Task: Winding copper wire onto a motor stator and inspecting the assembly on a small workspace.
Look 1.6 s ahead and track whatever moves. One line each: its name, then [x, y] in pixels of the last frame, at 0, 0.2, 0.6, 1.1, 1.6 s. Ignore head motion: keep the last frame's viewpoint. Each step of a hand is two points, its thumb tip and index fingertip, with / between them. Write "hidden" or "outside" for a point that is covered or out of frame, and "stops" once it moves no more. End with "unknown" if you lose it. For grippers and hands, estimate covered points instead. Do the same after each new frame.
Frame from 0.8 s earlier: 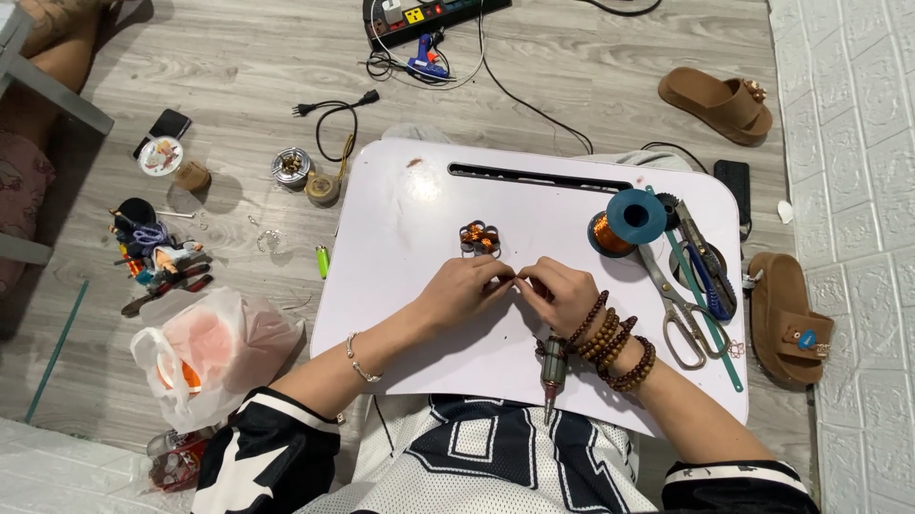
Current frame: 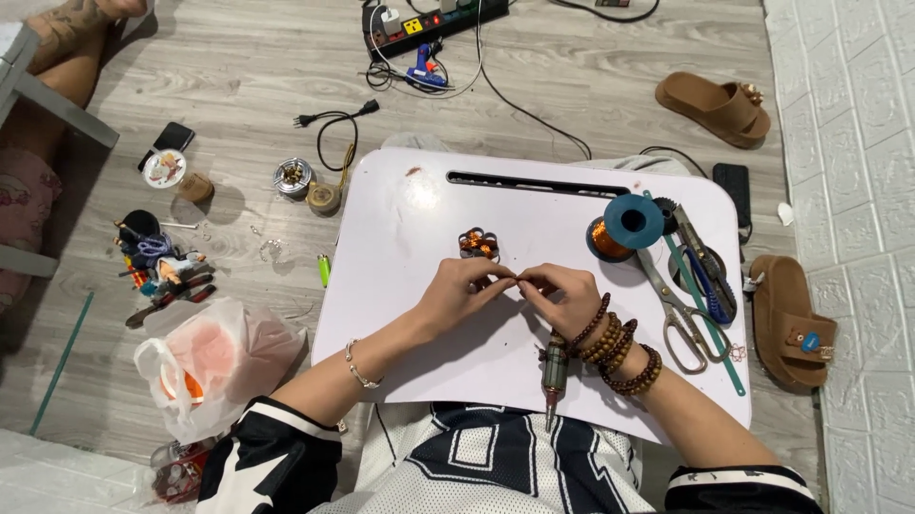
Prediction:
right hand: [521, 280]/[518, 275] [547, 265]/[548, 236] [723, 253]/[892, 233] [612, 221]/[631, 168] [560, 197]/[567, 127]

